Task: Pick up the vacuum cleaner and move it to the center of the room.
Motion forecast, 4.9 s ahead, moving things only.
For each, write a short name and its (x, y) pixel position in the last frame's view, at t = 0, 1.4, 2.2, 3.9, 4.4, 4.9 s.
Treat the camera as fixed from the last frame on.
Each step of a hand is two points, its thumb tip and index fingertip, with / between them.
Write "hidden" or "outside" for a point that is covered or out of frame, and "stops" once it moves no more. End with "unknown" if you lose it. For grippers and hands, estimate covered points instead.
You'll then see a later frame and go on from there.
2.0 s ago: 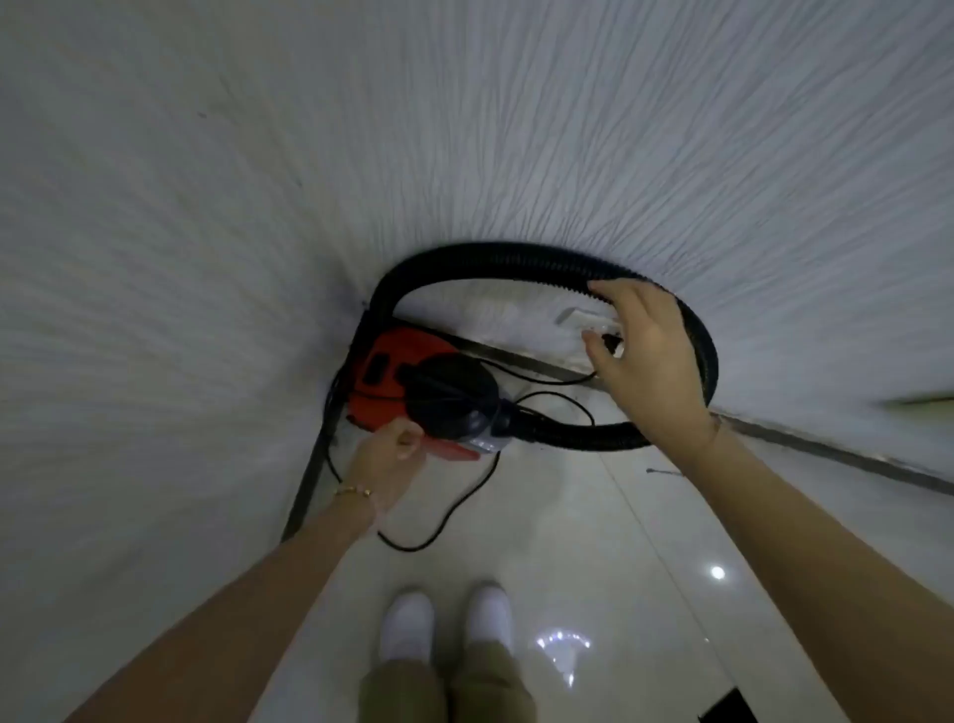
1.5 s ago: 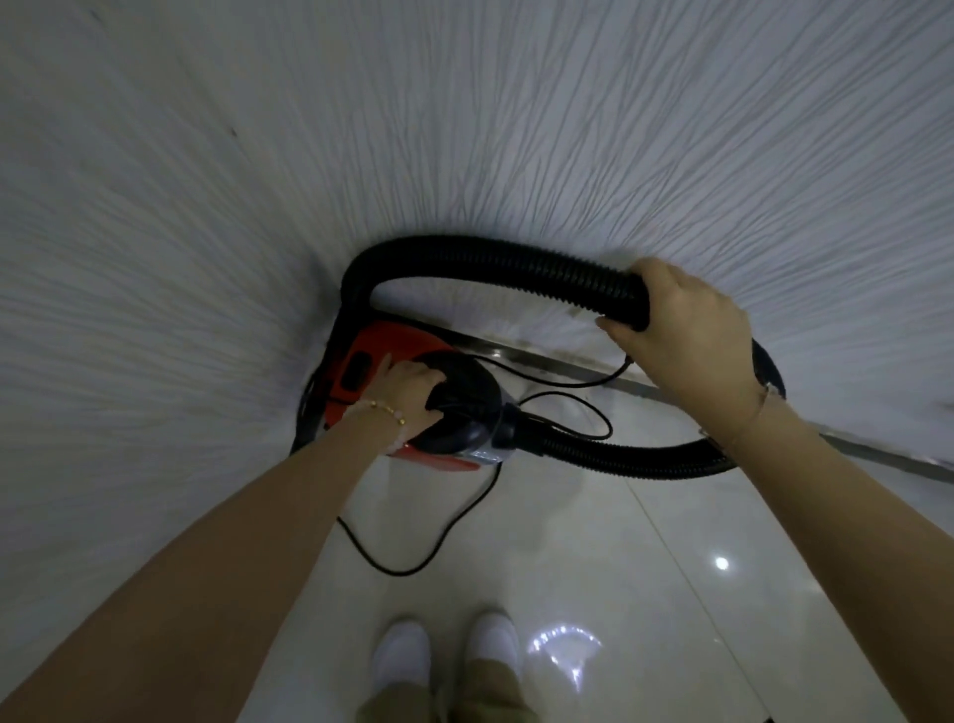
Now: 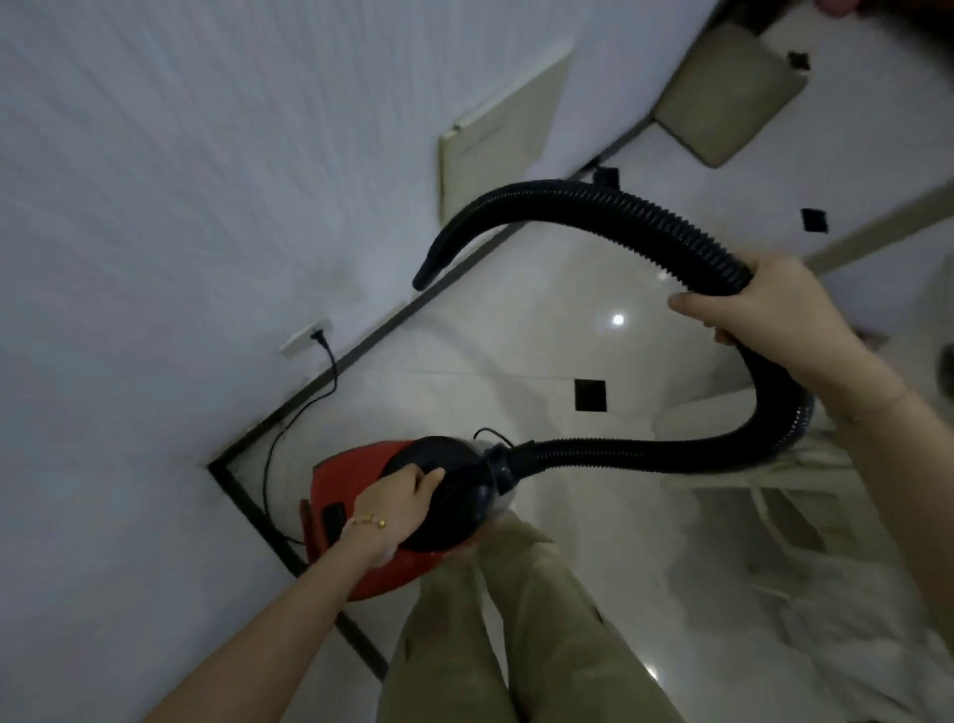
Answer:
red and black vacuum cleaner: (414, 504) (730, 107) outside hidden hidden (774, 101)
black ribbed vacuum hose: (718, 276) outside outside outside outside (886, 24)
left hand: (439, 464)/(424, 492) (763, 91)/(724, 105) outside unknown
right hand: (665, 295)/(695, 295) outside outside outside outside (873, 44)/(880, 39)

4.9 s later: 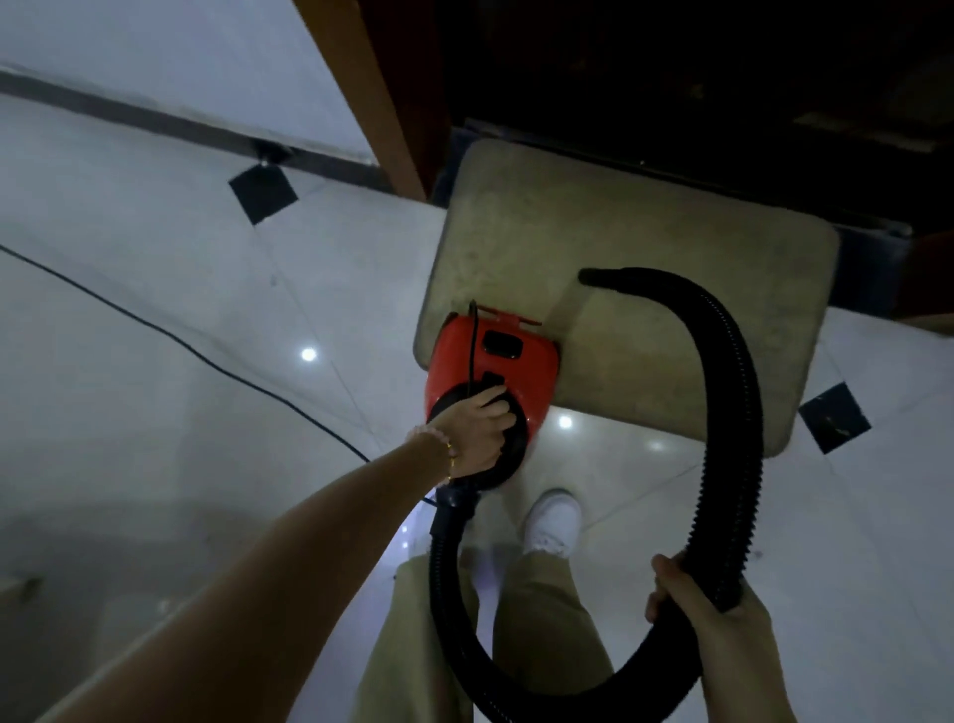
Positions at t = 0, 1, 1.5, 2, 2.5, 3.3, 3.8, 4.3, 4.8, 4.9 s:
red and black vacuum cleaner: (487, 392) (472, 397) (472, 397) (472, 397) (472, 397) (474, 389) (401, 368) (273, 449) (222, 517) (226, 525)
black ribbed vacuum hose: (713, 581) (633, 601) (637, 629) (623, 618) (623, 627) (632, 632) outside outside outside outside
left hand: (473, 469)/(466, 460) (448, 469)/(447, 442) (440, 462)/(444, 457) (492, 462)/(516, 453) (466, 472)/(480, 451) (484, 414)/(470, 405) (422, 381)/(415, 386) (317, 461)/(299, 482) (264, 535)/(226, 590) (261, 543)/(229, 594)
right hand: (645, 565)/(665, 580) (600, 532)/(598, 539) (599, 552)/(602, 572) (579, 565)/(584, 555) (572, 593)/(576, 579) (582, 589)/(589, 569) (657, 682)/(662, 654) (462, 659)/(505, 644) (430, 621)/(451, 609) (427, 613)/(452, 598)

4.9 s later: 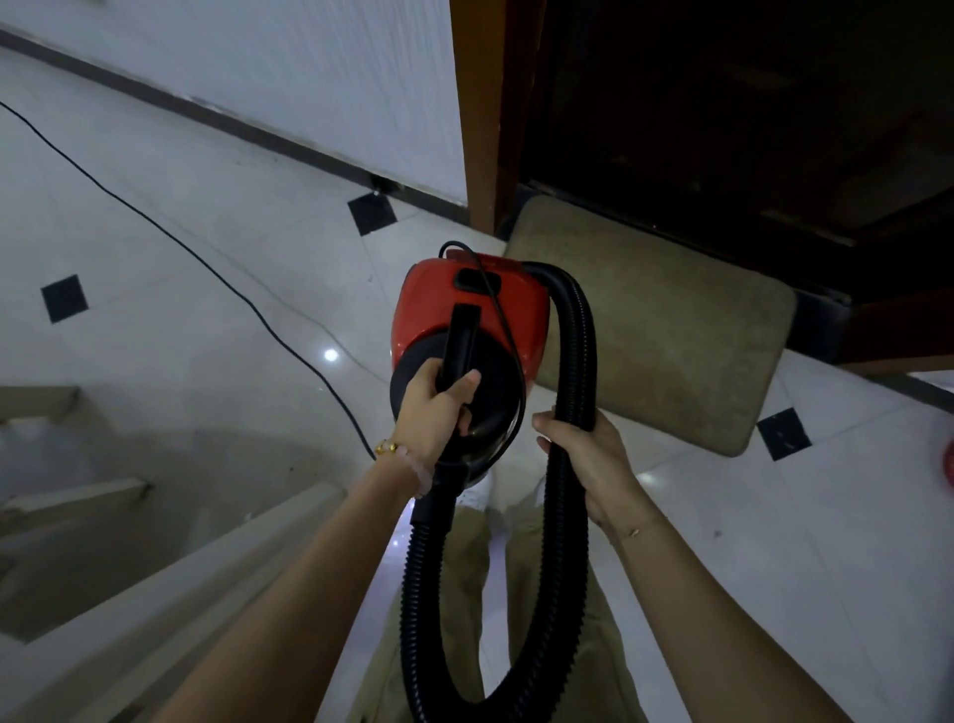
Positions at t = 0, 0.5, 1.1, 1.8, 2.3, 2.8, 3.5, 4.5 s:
red and black vacuum cleaner: (467, 358) (478, 351) (454, 335) (430, 328) (395, 310) (383, 357) (336, 380) (318, 455)
black ribbed vacuum hose: (565, 566) (568, 573) (573, 561) (530, 591) (529, 592) (543, 578) (511, 586) (542, 502)
left hand: (475, 370)/(463, 386) (488, 367)/(476, 376) (456, 344)/(443, 356) (420, 321)/(411, 332) (382, 295)/(372, 312) (361, 342)/(353, 362) (284, 365)/(286, 386) (313, 435)/(294, 460)
right hand: (530, 420)/(541, 417) (527, 420)/(534, 420) (524, 419)/(521, 425) (477, 455)/(479, 449) (506, 439)/(506, 445) (519, 432)/(527, 431) (490, 458)/(503, 459) (546, 342)/(547, 347)

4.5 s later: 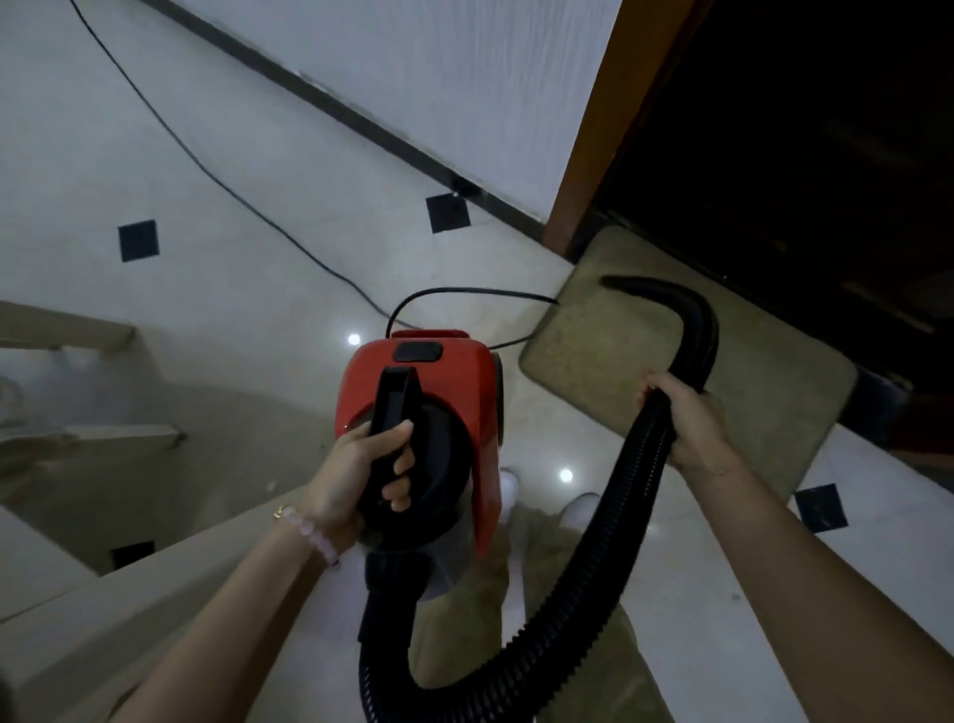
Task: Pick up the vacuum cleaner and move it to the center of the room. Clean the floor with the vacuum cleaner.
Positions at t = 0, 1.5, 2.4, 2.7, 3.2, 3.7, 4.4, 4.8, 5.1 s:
red and black vacuum cleaner: (420, 447) (444, 629) outside outside (446, 717) stops
black ribbed vacuum hose: (614, 537) outside outside outside outside outside outside outside outside
left hand: (418, 427)/(403, 448) (456, 668)/(449, 665) outside outside outside/(443, 689) outside/(445, 689) outside outside outside
right hand: (643, 376)/(643, 382) outside outside outside outside outside outside outside outside

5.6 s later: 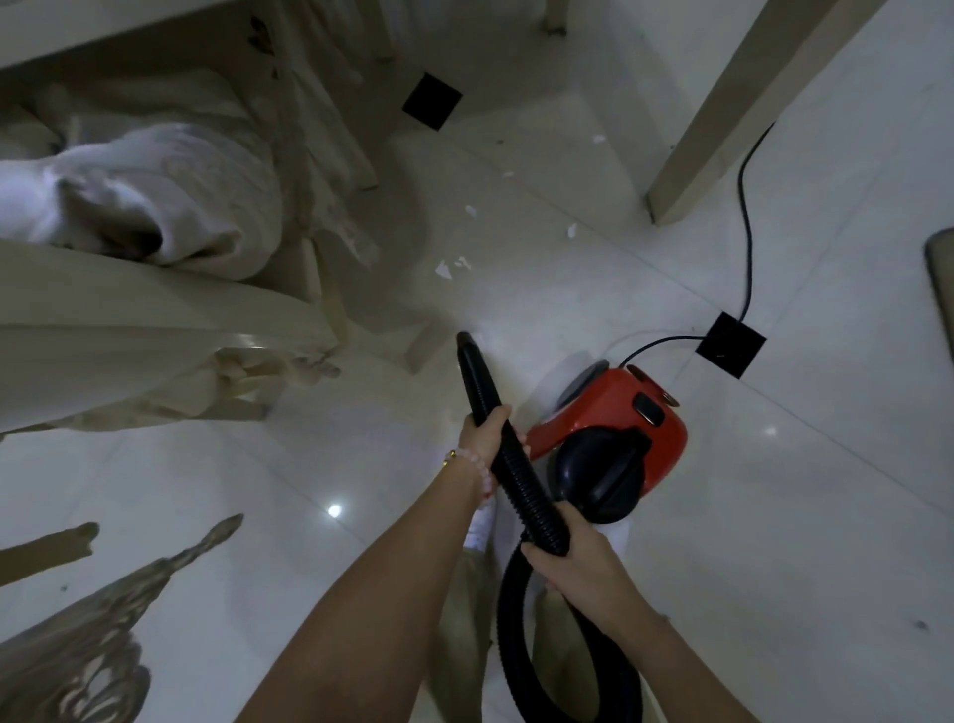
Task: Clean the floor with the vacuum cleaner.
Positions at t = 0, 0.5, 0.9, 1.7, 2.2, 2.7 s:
black ribbed vacuum hose: (550, 537) (563, 584) (581, 585) (544, 468) (527, 440) (528, 447)
left hand: (515, 410)/(508, 421) (496, 476)/(500, 493) (520, 463)/(517, 474) (521, 364)/(513, 367) (501, 345)/(492, 348) (493, 346)/(488, 351)
right hand: (523, 546)/(531, 528) (525, 593)/(542, 581) (545, 591)/(559, 585) (517, 465)/(530, 468) (499, 438)/(512, 441) (497, 446)/(516, 449)

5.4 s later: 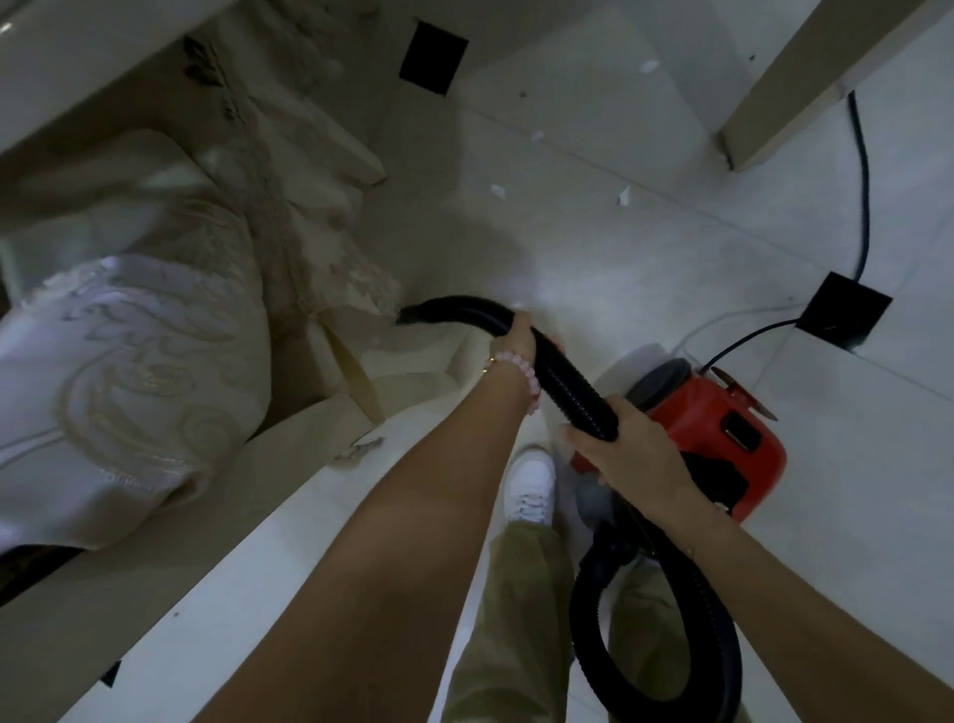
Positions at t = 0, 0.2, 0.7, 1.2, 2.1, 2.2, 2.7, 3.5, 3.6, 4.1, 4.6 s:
black ribbed vacuum hose: (601, 423) (621, 424) (620, 421) (643, 433) (620, 408) (619, 406) (615, 433) (671, 513) (674, 521) (692, 498) (708, 467)
left hand: (525, 321)/(540, 342) (558, 313)/(561, 328) (608, 326)/(576, 305) (636, 333)/(601, 317) (595, 248)/(575, 245) (591, 234)/(578, 235) (588, 298)/(568, 298) (694, 423)/(658, 403) (698, 428)/(661, 407) (725, 386)/(696, 363) (744, 345)/(715, 324)
right hand: (559, 425)/(582, 419) (579, 421)/(600, 421) (577, 415)/(597, 408) (600, 423)/(618, 420) (582, 318)/(580, 318) (580, 302)/(577, 302) (585, 358)/(585, 365) (670, 498)/(667, 479) (673, 505)/(667, 485) (695, 457)/(686, 445) (719, 411)/(709, 399)

